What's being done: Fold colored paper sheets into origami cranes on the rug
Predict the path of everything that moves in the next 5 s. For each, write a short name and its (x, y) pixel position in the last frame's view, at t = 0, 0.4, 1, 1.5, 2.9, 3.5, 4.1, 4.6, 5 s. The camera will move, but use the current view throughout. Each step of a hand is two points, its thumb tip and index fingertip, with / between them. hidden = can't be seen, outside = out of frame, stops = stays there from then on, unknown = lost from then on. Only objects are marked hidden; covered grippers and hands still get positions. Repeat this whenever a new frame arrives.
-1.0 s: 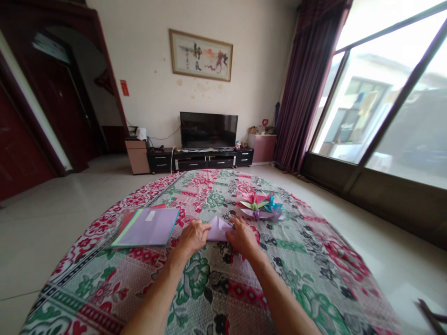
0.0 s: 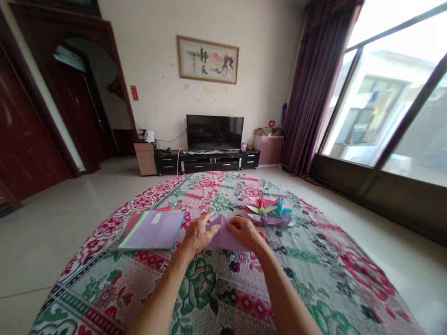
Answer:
purple folded origami paper: (222, 235) (220, 236) (218, 236) (213, 226) (212, 228) (213, 228) (212, 229) (210, 239) (218, 231)
left hand: (216, 225)/(215, 213) (216, 223)/(216, 228) (216, 220)/(217, 223) (206, 212)/(205, 218) (205, 213)/(205, 215) (205, 213)/(206, 217) (206, 214)/(205, 219) (214, 218)/(215, 225) (210, 222)/(211, 220)
right hand: (229, 226)/(229, 230) (225, 228)/(224, 229) (226, 234)/(227, 235) (233, 223)/(231, 217) (238, 220)/(235, 223) (241, 219)/(240, 221) (242, 219)/(239, 225) (220, 225)/(217, 223) (229, 223)/(229, 229)

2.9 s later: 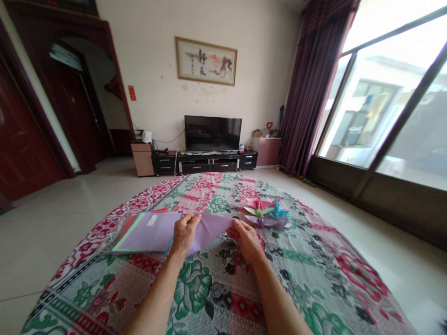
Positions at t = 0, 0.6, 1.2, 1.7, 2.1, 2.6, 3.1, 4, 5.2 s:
purple folded origami paper: (208, 230) (209, 230) (208, 231) (206, 241) (214, 233) (219, 224) (219, 224) (217, 234) (217, 236)
left hand: (201, 215)/(201, 216) (202, 215)/(202, 219) (202, 216)/(201, 221) (210, 220)/(211, 227) (206, 224)/(207, 221) (202, 224)/(201, 212) (201, 223)/(200, 214) (198, 232)/(200, 227) (202, 234)/(205, 237)
right hand: (235, 221)/(232, 224) (237, 221)/(237, 223) (238, 220)/(235, 226) (216, 227)/(214, 225) (226, 224)/(225, 231) (230, 219)/(227, 220) (232, 220)/(228, 221) (230, 230)/(230, 233) (228, 229)/(226, 231)

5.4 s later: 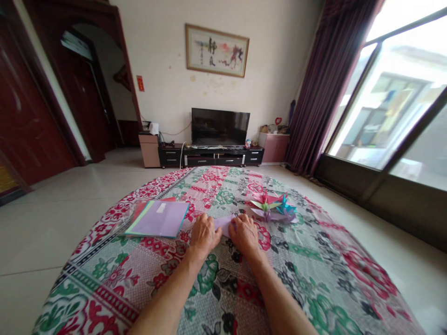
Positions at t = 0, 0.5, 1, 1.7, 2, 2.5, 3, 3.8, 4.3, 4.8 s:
purple folded origami paper: (223, 224) (223, 224) (221, 224) (226, 224) (231, 228) (232, 228) (228, 228) (231, 225) (237, 224) (241, 233)
left hand: (218, 227)/(212, 224) (217, 229)/(211, 224) (199, 222)/(202, 221) (221, 230)/(221, 226) (221, 231)/(221, 227) (222, 231)/(223, 220) (220, 230)/(220, 219) (223, 218)/(226, 211) (226, 218)/(226, 218) (224, 223)/(226, 225)
right hand: (233, 224)/(233, 223) (230, 228)/(232, 223) (230, 228)/(232, 223) (230, 233)/(232, 225) (245, 240)/(243, 228) (251, 239)/(249, 230) (243, 234)/(242, 223) (242, 227)/(240, 227) (248, 219)/(243, 215) (245, 223)/(246, 210)

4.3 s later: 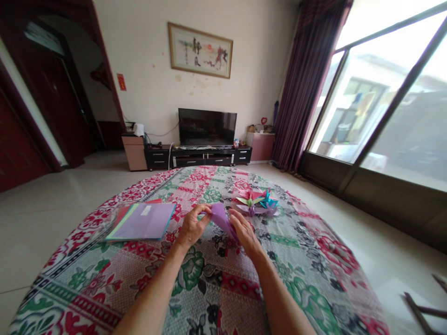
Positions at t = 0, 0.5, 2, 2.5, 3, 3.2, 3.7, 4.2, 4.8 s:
purple folded origami paper: (221, 220) (226, 228) (212, 229) (216, 228) (211, 225) (210, 222) (212, 221) (212, 218) (215, 216)
left hand: (211, 215)/(211, 215) (209, 220)/(211, 222) (188, 228)/(203, 209) (200, 235)/(215, 232) (195, 227)/(207, 226) (194, 225)/(207, 222) (199, 226)/(208, 226) (196, 225)/(207, 216) (197, 219)/(206, 212)
right hand: (232, 215)/(228, 211) (229, 219)/(230, 207) (224, 239)/(214, 230) (223, 233)/(221, 225) (225, 243)/(217, 230) (223, 241)/(216, 229) (225, 235)/(216, 232) (220, 237)/(217, 238) (224, 232)/(221, 234)

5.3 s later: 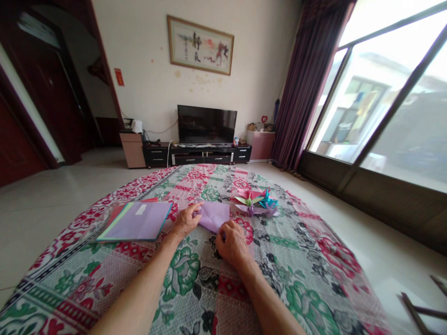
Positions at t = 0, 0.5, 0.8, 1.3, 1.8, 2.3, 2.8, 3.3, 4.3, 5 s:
left hand: (198, 215)/(203, 203) (201, 216)/(206, 217) (203, 214)/(205, 214) (206, 212)/(208, 213) (209, 216)/(209, 209) (210, 214)/(208, 218) (209, 222)/(209, 214) (211, 226)/(208, 212) stops
right hand: (222, 234)/(220, 236) (223, 232)/(221, 238) (220, 232)/(217, 236) (217, 236)/(210, 236) (217, 237)/(210, 236) (217, 237)/(210, 235) (224, 241)/(212, 240) (229, 242)/(214, 239) (228, 243)/(213, 244) (226, 245)/(210, 238)

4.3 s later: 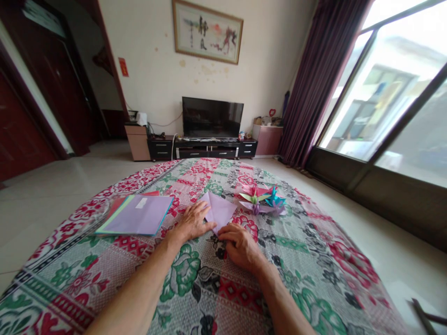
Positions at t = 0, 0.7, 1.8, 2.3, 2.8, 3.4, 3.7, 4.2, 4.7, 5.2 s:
purple folded origami paper: (219, 211) (219, 210) (217, 210) (217, 210) (216, 210) (211, 209) (203, 202) (207, 205) (209, 210) (213, 219)
left hand: (213, 224)/(211, 208) (213, 223)/(211, 208) (205, 210)/(207, 204) (204, 206)/(204, 200) (199, 199)/(199, 197) (194, 203)/(201, 195) (192, 201)/(196, 195) (177, 207)/(189, 192) (186, 209)/(198, 199) (191, 218)/(199, 222)
right hand: (230, 243)/(215, 243) (229, 245)/(212, 236) (228, 246)/(211, 241) (228, 247)/(211, 240) (229, 247)/(212, 240) (220, 233)/(214, 214) (204, 219)/(208, 201) (217, 221)/(209, 221) (227, 225)/(218, 227) (231, 231)/(218, 233)

